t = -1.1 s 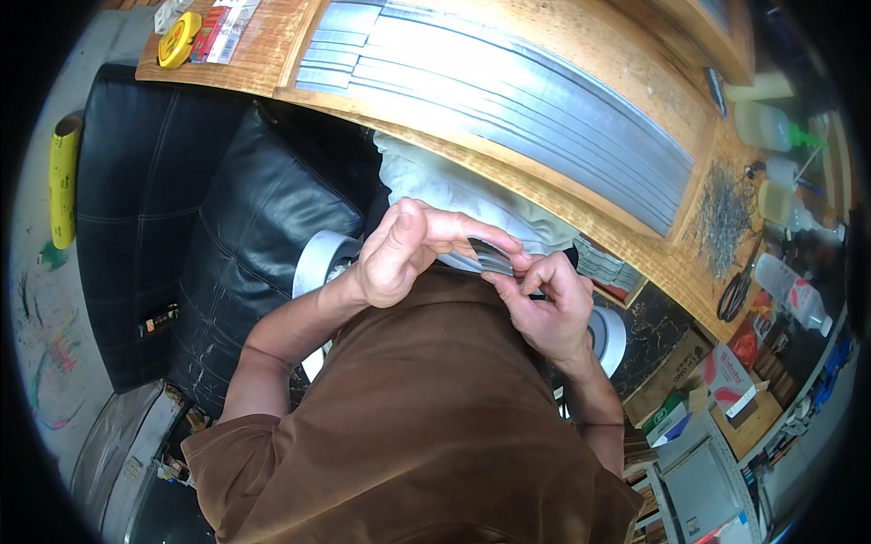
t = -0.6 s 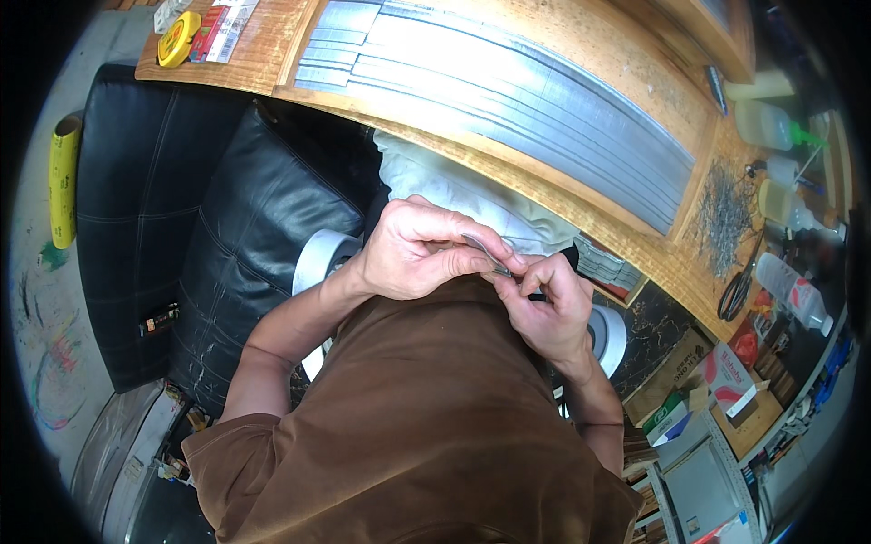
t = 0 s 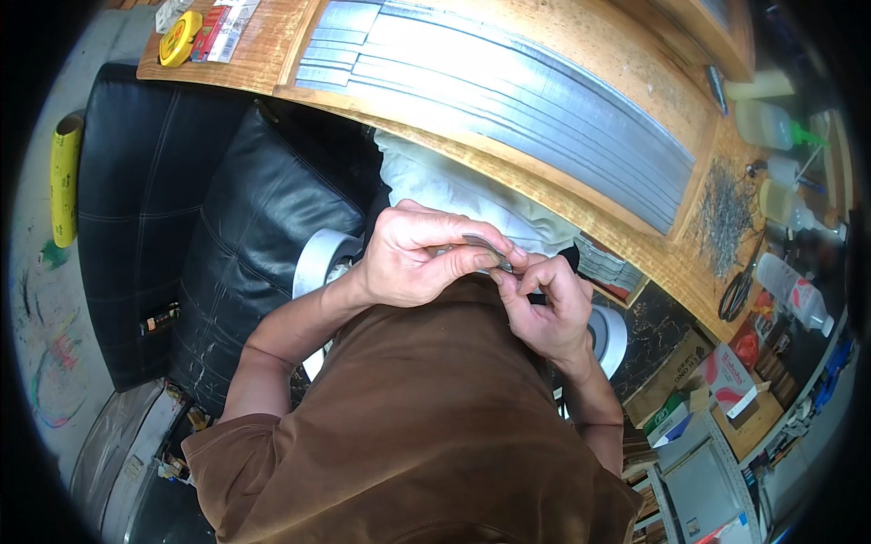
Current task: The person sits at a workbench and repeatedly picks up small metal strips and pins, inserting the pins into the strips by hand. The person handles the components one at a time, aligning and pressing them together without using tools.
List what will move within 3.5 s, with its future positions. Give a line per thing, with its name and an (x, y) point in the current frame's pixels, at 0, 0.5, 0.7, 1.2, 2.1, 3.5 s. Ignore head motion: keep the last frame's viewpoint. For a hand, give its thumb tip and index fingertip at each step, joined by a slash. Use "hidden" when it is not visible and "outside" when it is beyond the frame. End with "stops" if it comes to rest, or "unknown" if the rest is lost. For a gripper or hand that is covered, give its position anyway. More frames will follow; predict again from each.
small stack of curved metal strips: (489, 252) (490, 251) (490, 254) (492, 257) (494, 230) (668, 221)
left hand: (491, 256)/(503, 247) (489, 254)/(500, 248) (492, 259)/(503, 252) (491, 260)/(508, 253) (488, 234)/(504, 220) (662, 240)/(668, 231)
right hand: (495, 276)/(523, 284) (496, 277)/(524, 286) (496, 279)/(522, 286) (496, 280)/(523, 289) (501, 271)/(521, 277) (693, 267)/(699, 285)

